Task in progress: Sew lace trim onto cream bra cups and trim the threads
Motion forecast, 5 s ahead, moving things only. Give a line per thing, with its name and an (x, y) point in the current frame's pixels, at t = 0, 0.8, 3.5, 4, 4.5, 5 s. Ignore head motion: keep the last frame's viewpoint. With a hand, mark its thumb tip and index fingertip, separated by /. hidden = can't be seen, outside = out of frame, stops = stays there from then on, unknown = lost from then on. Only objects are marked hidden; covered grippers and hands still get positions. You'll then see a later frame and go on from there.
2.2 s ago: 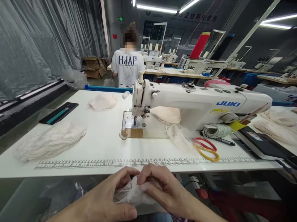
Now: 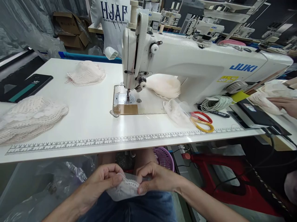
cream lace bra cup: (125, 187) (130, 181) (125, 107) (123, 102) (122, 97) (122, 94)
left hand: (126, 176)/(123, 180) (129, 180)/(129, 178) unknown
right hand: (139, 196)/(137, 192) (129, 187)/(137, 184) (136, 104)/(132, 106) (131, 110)/(131, 103) (133, 110)/(131, 104) (134, 107)/(132, 104)

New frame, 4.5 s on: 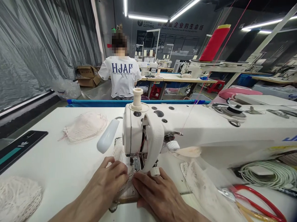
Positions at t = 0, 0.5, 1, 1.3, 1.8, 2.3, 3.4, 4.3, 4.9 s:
cream lace bra cup: (121, 168) (121, 160) (119, 158) (117, 158) outside hidden outside outside (100, 220)
left hand: (124, 176)/(129, 183) (125, 179)/(127, 188) (126, 176)/(129, 184) (126, 163)/(123, 171) (115, 200)/(107, 208) unknown
right hand: (136, 198)/(134, 180) (137, 196)/(134, 181) (136, 192)/(134, 179) (137, 189)/(133, 178) outside/(126, 191) unknown

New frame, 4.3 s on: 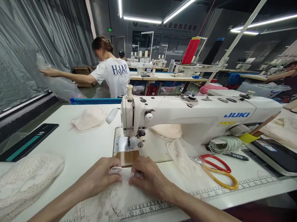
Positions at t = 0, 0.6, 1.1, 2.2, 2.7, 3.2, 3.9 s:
cream lace bra cup: (111, 194) (109, 174) (114, 158) (103, 157) (106, 144) (107, 141) (109, 140)
left hand: (122, 176)/(119, 176) (122, 152)/(117, 155) (116, 133)/(119, 138) (128, 151)/(132, 149) unknown
right hand: (130, 184)/(133, 174) (137, 157)/(134, 154) (137, 158)/(133, 159) (138, 158)/(136, 161) (136, 156)/(133, 156) (133, 162)/(132, 155) (132, 163)/(130, 155)

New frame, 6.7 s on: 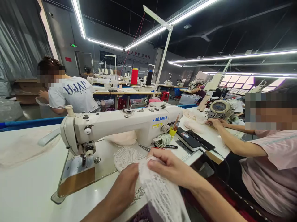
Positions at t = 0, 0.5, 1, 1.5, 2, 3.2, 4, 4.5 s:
cream lace bra cup: (160, 194) outside outside outside outside outside outside outside
right hand: (148, 163)/(154, 170) outside outside outside outside (76, 194)/(79, 189) outside outside

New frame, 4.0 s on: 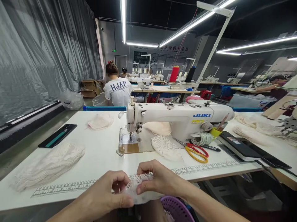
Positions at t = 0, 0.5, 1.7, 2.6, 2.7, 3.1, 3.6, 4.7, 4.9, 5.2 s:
cream lace bra cup: (141, 188) (135, 185) (133, 149) (132, 141) (131, 140) (131, 139) (135, 142) (133, 141) stops
left hand: (135, 199)/(130, 192) (123, 174)/(131, 165) (127, 141)/(132, 143) (127, 139)/(127, 145) (129, 142)/(130, 143) (126, 139)/(126, 145) (127, 143)/(127, 148) (128, 151)/(131, 151) (126, 147)/(131, 151) (126, 144)/(129, 150)
right hand: (133, 195)/(140, 184) (137, 167)/(141, 172) (137, 142)/(134, 142) (135, 145)/(135, 144) (139, 143)/(134, 143) (129, 148)/(132, 141) (148, 146)/(143, 147) (135, 150)/(134, 153) (137, 151)/(134, 155) (135, 149)/(133, 155)

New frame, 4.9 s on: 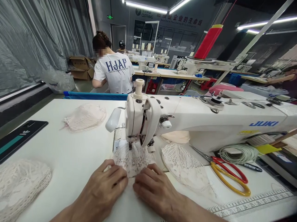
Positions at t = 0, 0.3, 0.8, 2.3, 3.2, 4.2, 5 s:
cream lace bra cup: (133, 163) (133, 165) (131, 168) (126, 152) (125, 145) (102, 177) (86, 204)
left hand: (121, 178)/(131, 182) (122, 172)/(127, 179) (122, 178)/(127, 182) (131, 166)/(133, 165) (129, 159)/(134, 157) (98, 215)/(105, 207) outside
right hand: (141, 186)/(135, 189) (138, 182)/(133, 185) (138, 184)/(132, 187) (130, 184)/(134, 155) (132, 181)/(135, 161) (118, 200)/(119, 188) (123, 208)/(123, 214)

